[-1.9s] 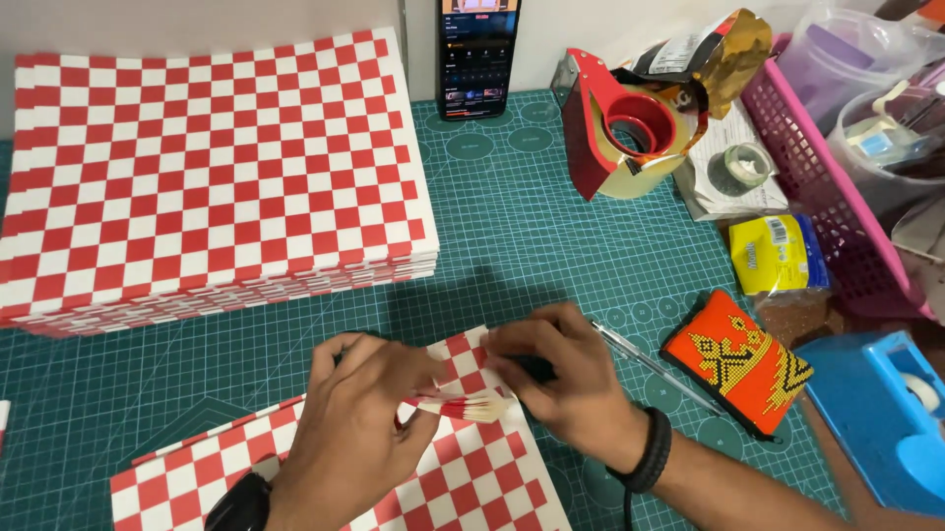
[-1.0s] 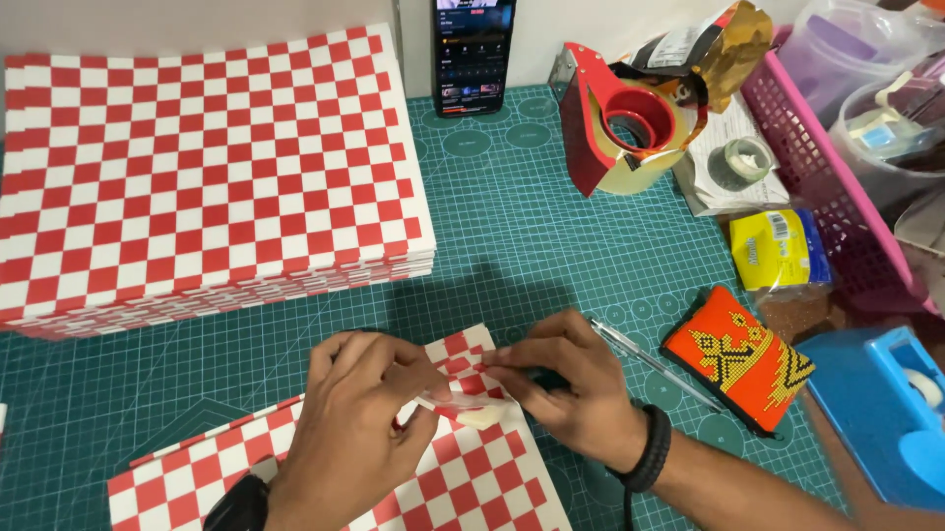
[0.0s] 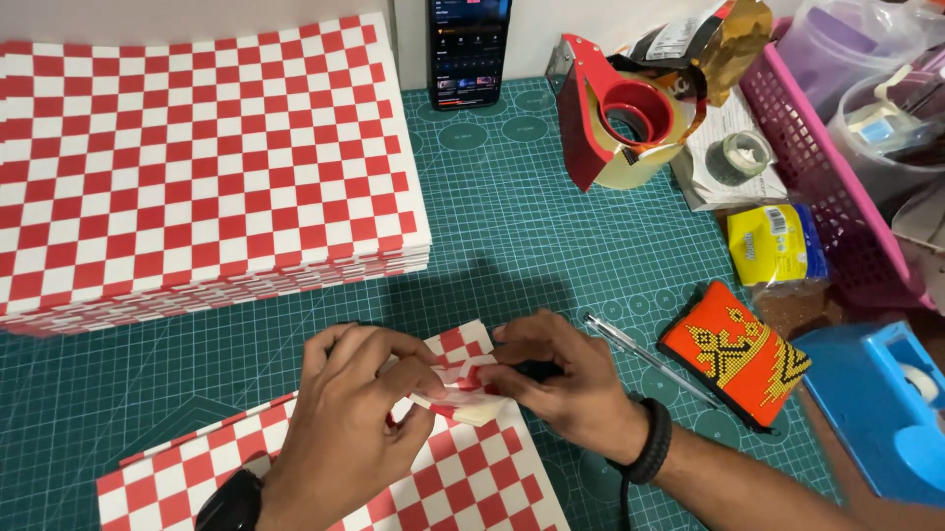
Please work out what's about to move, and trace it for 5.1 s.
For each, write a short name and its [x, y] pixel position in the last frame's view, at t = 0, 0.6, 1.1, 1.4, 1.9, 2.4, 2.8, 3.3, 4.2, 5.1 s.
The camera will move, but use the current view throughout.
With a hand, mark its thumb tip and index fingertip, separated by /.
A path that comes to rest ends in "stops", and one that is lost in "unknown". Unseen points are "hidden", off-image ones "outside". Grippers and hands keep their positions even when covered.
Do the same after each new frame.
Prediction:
batch of red-and-white checkered sheets: [422, 479] [422, 480] [419, 486] [412, 500] outside [376, 509] [393, 473] [387, 480] [487, 481] outside
red-and-white checkered sheet: hidden hidden hidden outside outside outside outside outside outside [373, 414]
left hand: [420, 398]/[434, 393] [424, 393]/[441, 393] [420, 398]/[441, 388] [422, 399]/[424, 378] [396, 473]/[389, 429] unknown
right hand: [487, 385]/[504, 341] [488, 382]/[499, 357] [485, 374]/[486, 353] [512, 414]/[513, 340] [490, 529]/[439, 460] [481, 428]/[456, 384] [475, 437]/[466, 396] [458, 428]/[450, 382] [479, 439]/[456, 380] [484, 440]/[448, 390]

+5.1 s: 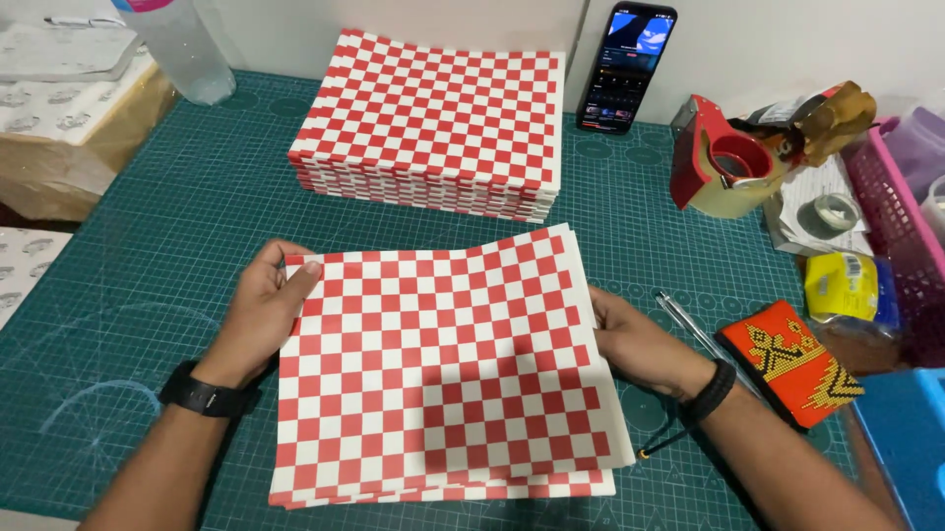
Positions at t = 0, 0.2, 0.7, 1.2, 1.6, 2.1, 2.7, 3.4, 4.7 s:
batch of red-and-white checkered sheets: [443, 372] [443, 371] [448, 368] [468, 315] [480, 249] [478, 291] [486, 285] [493, 301] [444, 169]
left hand: [316, 262]/[314, 266] [319, 261]/[315, 265] [322, 264]/[322, 269] [304, 291]/[320, 262] [311, 303]/[306, 252] [304, 326]/[292, 279] [319, 327]/[316, 282] [329, 330]/[332, 297] [289, 199]/[276, 178]
right hand: [557, 336]/[537, 302] [590, 285]/[550, 300] [560, 326]/[541, 296] [602, 301]/[591, 277] [646, 291]/[644, 275] [631, 298]/[655, 234] [621, 311]/[647, 245] [628, 314]/[658, 255] [635, 214]/[644, 121]

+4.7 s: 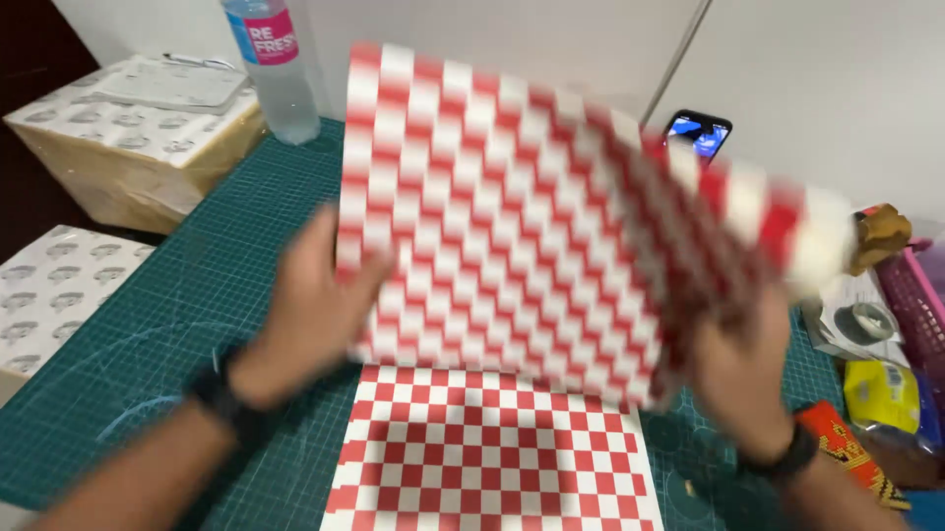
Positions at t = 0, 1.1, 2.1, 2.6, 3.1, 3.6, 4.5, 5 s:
batch of red-and-white checkered sheets: [532, 243] [515, 182] [512, 181] [519, 179] [512, 176] [500, 173] [500, 169] [500, 176]
left hand: [390, 252]/[380, 232] [385, 132]/[372, 124] [399, 226]/[385, 184] [403, 220]/[420, 199] [388, 210]/[420, 200] [405, 222]/[422, 200] [401, 211]/[420, 205] [382, 227]/[379, 231]
right hand: [700, 305]/[716, 224] [571, 171]/[587, 163] [578, 173]/[593, 162] [580, 173]/[593, 161] [584, 170]/[595, 170] [513, 262]/[531, 217] [519, 254]/[532, 210] [633, 343]/[632, 322]

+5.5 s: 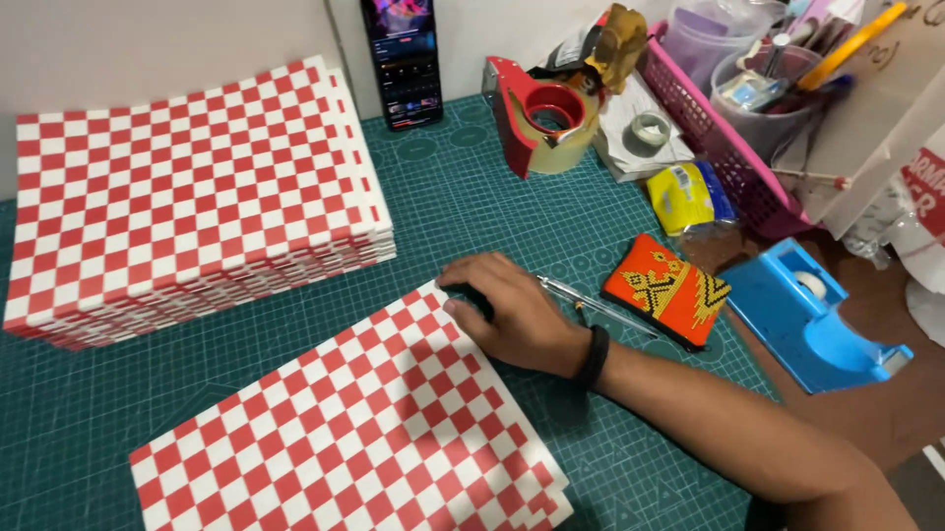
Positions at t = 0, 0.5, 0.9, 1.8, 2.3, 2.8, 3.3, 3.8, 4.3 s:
black braided bracelet: hidden hidden hidden hidden [552, 416] [525, 394] [518, 399] [513, 406] [500, 406]
right hand: [451, 307]/[442, 282] [445, 320]/[440, 269] [448, 309]/[439, 288] [415, 219]/[405, 200] [365, 262]/[357, 237] [336, 247]/[337, 232] [331, 266]/[330, 251] [322, 288]/[318, 274] [333, 294]/[316, 282]

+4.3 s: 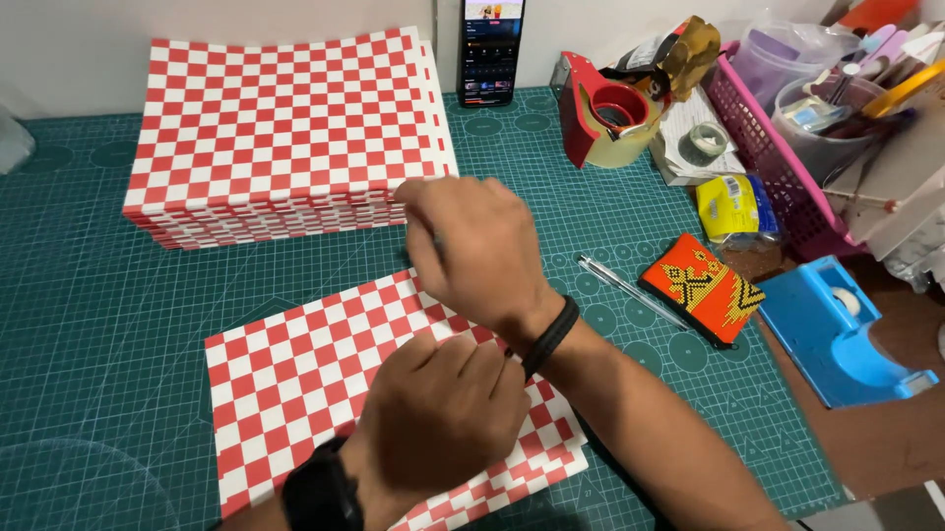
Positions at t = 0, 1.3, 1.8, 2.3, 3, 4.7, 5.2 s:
black braided bracelet: [552, 336] [478, 287] [490, 293] [448, 279] [408, 347] [682, 252] [682, 252]
left hand: [494, 362]/[481, 415] [451, 372]/[517, 304] [391, 283]/[347, 277] [415, 243]/[408, 249] [404, 336]/[474, 293] unknown
right hand: [418, 218]/[406, 203] [378, 284]/[367, 281] [437, 246]/[450, 248] [292, 249]/[288, 243] [439, 366]/[438, 383] [478, 249]/[469, 256] [511, 261]/[497, 243]

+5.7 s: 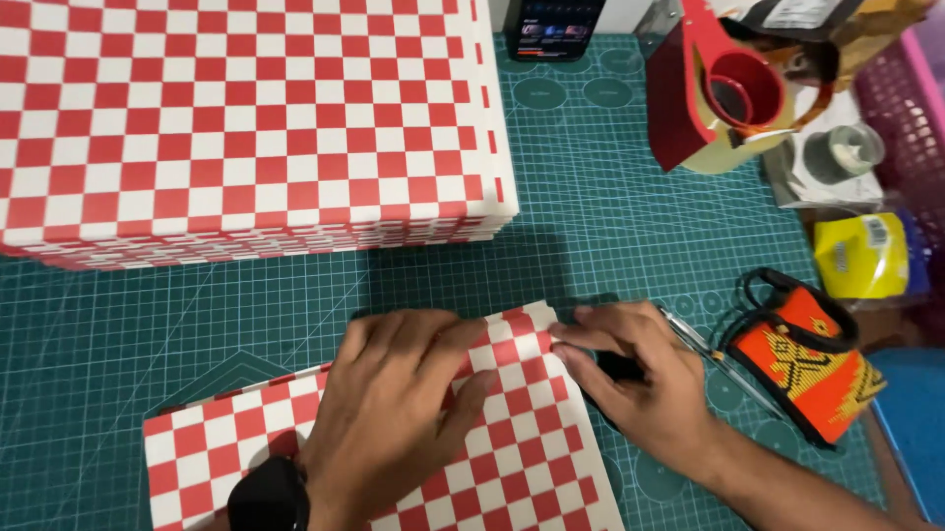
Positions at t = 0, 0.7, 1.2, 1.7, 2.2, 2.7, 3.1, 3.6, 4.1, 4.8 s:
thin stack of red-and-white checkered paper: [458, 479] [465, 467] [465, 470] [467, 469] [465, 469] [467, 477] [471, 476] [474, 474] [471, 470] [479, 479]
left hand: [481, 375]/[483, 334] [444, 373]/[455, 396] [456, 368]/[476, 385] [469, 370]/[477, 394] [462, 370]/[468, 406] [468, 388]/[488, 388] [476, 399]/[482, 382] [476, 381]/[484, 403] [475, 385]/[486, 404] [473, 394]/[481, 392]
right hand: [558, 363]/[580, 325] [559, 376]/[591, 342] [560, 372]/[584, 345] [571, 382]/[602, 350] [583, 404]/[621, 365] [579, 393]/[610, 371] [575, 391]/[607, 362] [569, 359]/[587, 324] [562, 360]/[579, 324] [580, 379]/[595, 372]

